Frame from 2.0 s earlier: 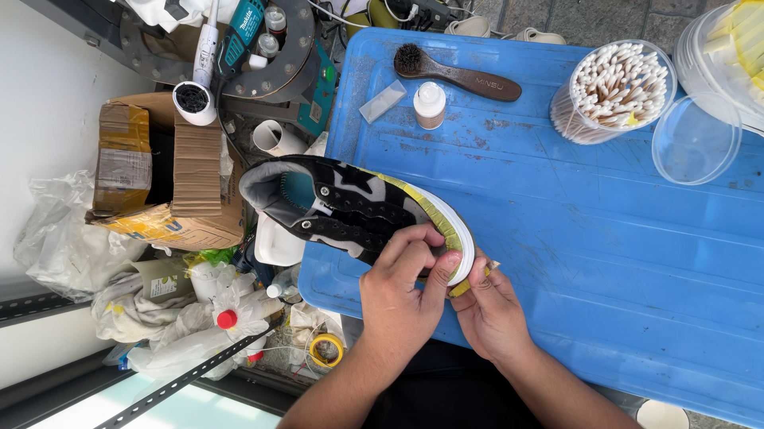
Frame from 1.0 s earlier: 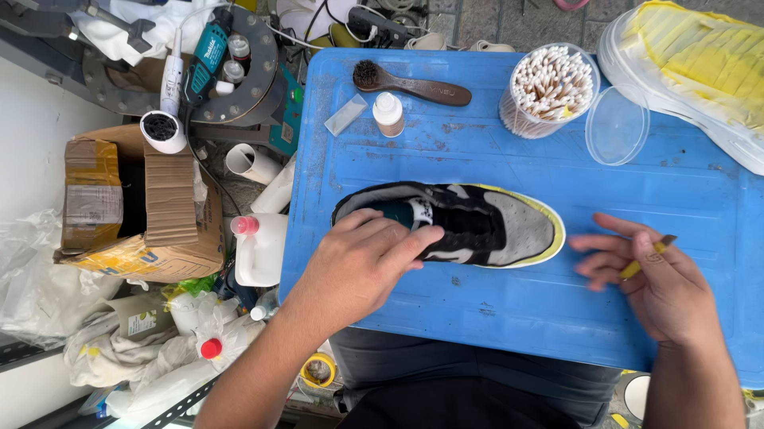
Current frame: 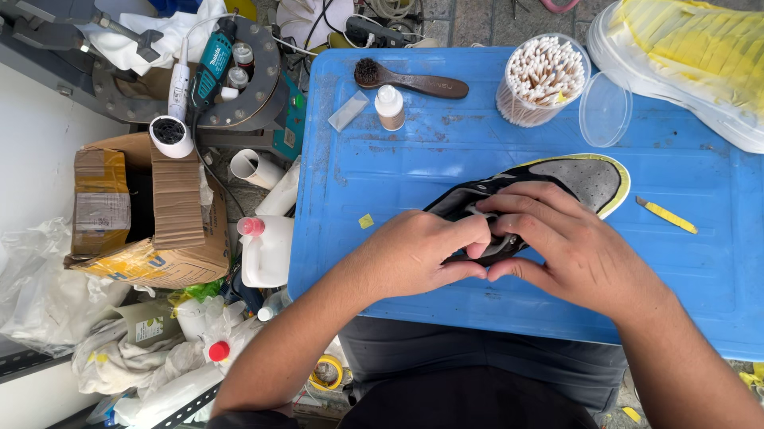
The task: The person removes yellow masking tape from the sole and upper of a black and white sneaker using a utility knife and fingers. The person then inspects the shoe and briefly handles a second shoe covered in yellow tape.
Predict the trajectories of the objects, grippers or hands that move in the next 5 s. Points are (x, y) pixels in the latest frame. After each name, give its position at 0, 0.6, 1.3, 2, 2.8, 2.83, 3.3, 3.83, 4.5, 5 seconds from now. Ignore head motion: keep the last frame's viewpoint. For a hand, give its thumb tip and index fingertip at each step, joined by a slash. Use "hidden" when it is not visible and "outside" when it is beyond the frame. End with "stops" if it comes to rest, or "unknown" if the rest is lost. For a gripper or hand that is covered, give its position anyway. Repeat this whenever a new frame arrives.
black and white sneaker: (525, 197) (523, 204) (521, 208) (530, 246) (466, 231) (467, 229) (461, 216) (459, 211) (444, 213) (363, 230)
strip of yellow masking tape: (618, 191) (626, 215) (614, 203) (486, 192) (370, 237) (370, 236) (501, 228) (464, 220) (349, 192) (297, 214)
left hand: (478, 275)/(470, 247) (444, 254)/(430, 208) (437, 282)/(449, 232) (521, 360)/(502, 312) (511, 283)/(486, 250) (510, 278)/(484, 244) (516, 232)/(485, 184) (487, 223)/(481, 176) (493, 246)/(477, 206) (427, 324)/(391, 279)
right hand: (488, 275)/(498, 227) (460, 250)/(462, 226) (486, 274)/(480, 252) (544, 367)/(540, 327) (548, 281)/(538, 246) (546, 274)/(536, 241) (531, 232)/(533, 199) (531, 216)/(532, 190) (504, 250)/(511, 210) (442, 304)/(417, 265)

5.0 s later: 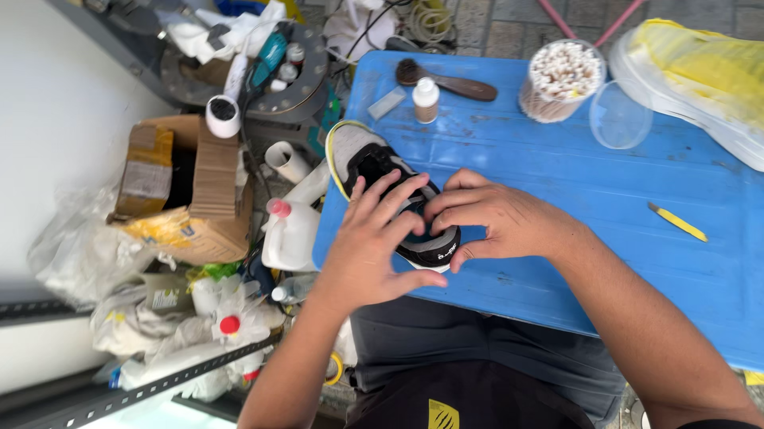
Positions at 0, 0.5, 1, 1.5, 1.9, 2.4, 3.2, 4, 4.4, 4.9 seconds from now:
black and white sneaker: (392, 194) (386, 189) (387, 185) (422, 211) (531, 191) (549, 177) (539, 185) (543, 178) (545, 173) (536, 201)
strip of yellow masking tape: (334, 173) (330, 171) (331, 166) (362, 219) (494, 219) (536, 195) (543, 214) (549, 184) (545, 177) (539, 221)
left hand: (443, 284)/(412, 240) (438, 248)/(420, 218) (433, 242)/(417, 218) (502, 269)/(484, 216) (436, 189)/(445, 180) (471, 184)/(471, 172) (486, 209)/(460, 183) (489, 164)/(480, 161) (490, 131)/(517, 118) (546, 200)/(554, 155)
right hand: (458, 272)/(437, 233) (440, 248)/(440, 222) (452, 244)/(436, 221) (500, 263)/(497, 228) (631, 210)/(633, 183) (657, 177)/(645, 155) (645, 190)/(643, 164) (635, 166)/(619, 153) (641, 179)/(626, 171) (635, 171)/(620, 169)

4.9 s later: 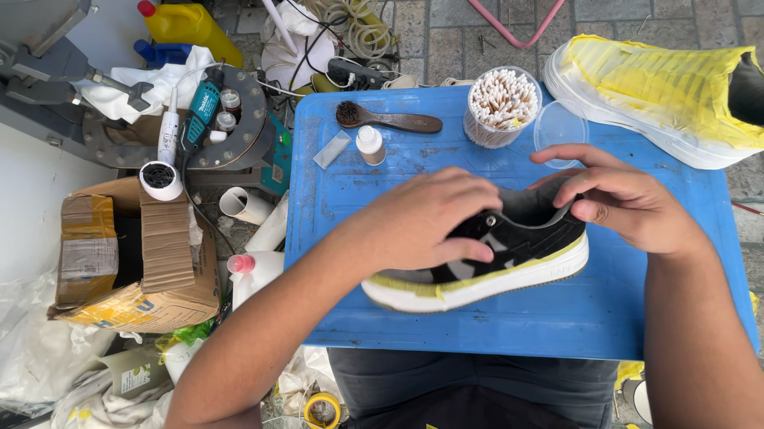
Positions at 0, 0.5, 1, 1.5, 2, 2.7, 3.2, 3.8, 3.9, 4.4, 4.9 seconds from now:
black and white sneaker: (483, 253) (504, 276) (465, 251) (487, 252) (493, 242) (494, 244) (493, 246) (481, 280) (476, 292) (452, 269) (453, 263)
strip of yellow masking tape: (489, 274) (525, 293) (461, 244) (470, 247) (528, 245) (498, 242) (481, 249) (478, 293) (472, 312) (457, 289) (456, 291)
left hand: (491, 259)/(493, 210) (501, 292)/(481, 265) (455, 285)/(440, 288) (490, 322)/(447, 330) (543, 249)/(522, 250) (497, 247)/(481, 255) (473, 263)/(458, 264) (384, 196)/(397, 202) (412, 202)/(424, 210) (414, 178)/(431, 153) (410, 197)/(453, 163)
right hand: (574, 211)/(560, 209) (632, 181)/(598, 148) (524, 303)/(552, 242) (555, 266)/(572, 219) (536, 270)/(557, 211) (543, 262)/(560, 213) (549, 259)/(564, 207) (545, 253)/(526, 207) (520, 256)/(492, 214) (456, 225)/(419, 199) (452, 374)/(461, 333)

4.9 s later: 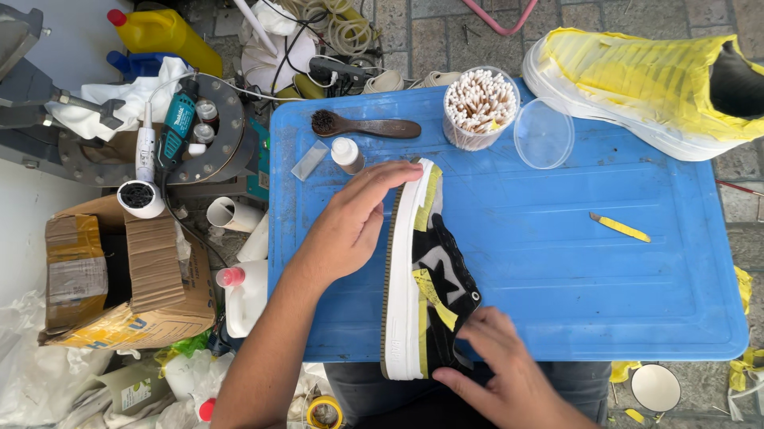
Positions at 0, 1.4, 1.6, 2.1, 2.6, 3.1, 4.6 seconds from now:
black and white sneaker: (430, 272) (431, 214) stops
strip of yellow masking tape: (434, 300) (456, 221) (455, 220) (468, 217) (484, 213) (504, 204) (544, 203)
left hand: (378, 209)/(416, 172) (418, 260)/(427, 203) (419, 261)/(425, 206) (418, 267)/(424, 210) (415, 267)/(422, 213) (403, 266)/(412, 214) (399, 273)/(410, 225)
right hand: (440, 382)/(446, 339) (457, 234)/(450, 209) (470, 226)/(452, 212) (486, 217)/(474, 207) (507, 215)/(500, 206) (536, 203)/(535, 203) (589, 195)/(581, 184)

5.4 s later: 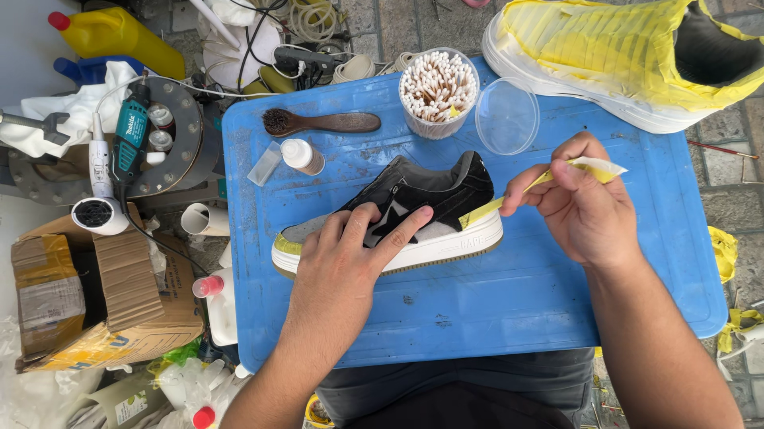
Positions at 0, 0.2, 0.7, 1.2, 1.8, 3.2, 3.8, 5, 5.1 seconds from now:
black and white sneaker: (396, 220) (396, 220) (396, 225) (391, 242) (382, 252) (388, 288) (389, 300) (360, 311) (356, 310)
strip of yellow masking tape: (540, 182) (548, 178) (559, 184) (573, 181) (542, 220) (518, 320) (513, 318) outside outside
left hand: (359, 263)/(425, 210) (358, 263)/(424, 210) (361, 271)/(424, 219) (361, 286)/(420, 242) (358, 304)/(419, 276) (477, 338)/(472, 309) (455, 374)/(456, 349) (381, 405)/(360, 401) (364, 400)/(340, 397)
right hand: (564, 164)/(556, 167) (581, 157)/(573, 163) (623, 144)/(616, 162) (609, 156)/(619, 160) (505, 275)/(543, 223) (507, 319)/(497, 315) (505, 319)/(495, 320) (399, 407)/(393, 340) (439, 317)/(433, 257)

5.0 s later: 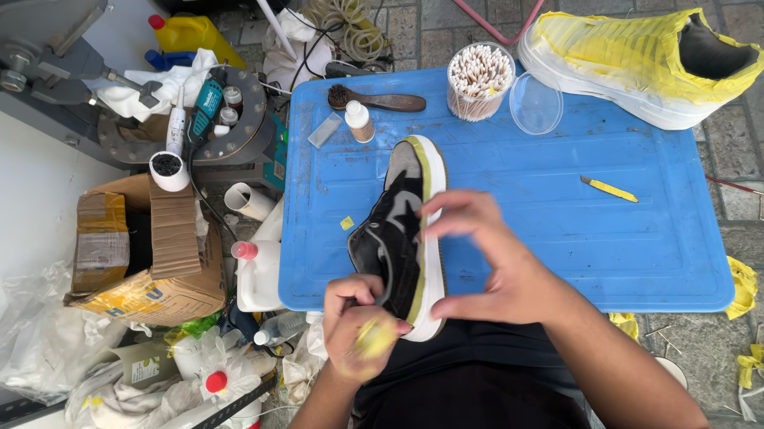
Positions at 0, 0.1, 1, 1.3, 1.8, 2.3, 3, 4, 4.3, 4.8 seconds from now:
black and white sneaker: (403, 236) (400, 234) (461, 205) (448, 196) (435, 198) (440, 200) (443, 200) (439, 194) stops
strip of yellow masking tape: (372, 338) (347, 351) (341, 263) (331, 252) (335, 255) (371, 250) (391, 227) (392, 206) (392, 212) (411, 210)
left hand: (413, 323)/(394, 315) (399, 315)/(376, 311) (390, 260)/(367, 246) (371, 237)/(352, 229) (369, 230)/(343, 220) (397, 217)/(371, 205) (420, 201)/(407, 184) (423, 177)/(391, 163) (426, 185)/(395, 169) (396, 190)/(372, 183)
right hand: (438, 302)/(441, 237) (478, 236)/(474, 193) (533, 197)/(550, 139) (497, 212)/(545, 136) (485, 214)/(532, 137) (481, 215)/(526, 135) (481, 219)/(529, 142) (504, 188)/(535, 143) (404, 234)/(421, 192) (408, 199)/(411, 192)

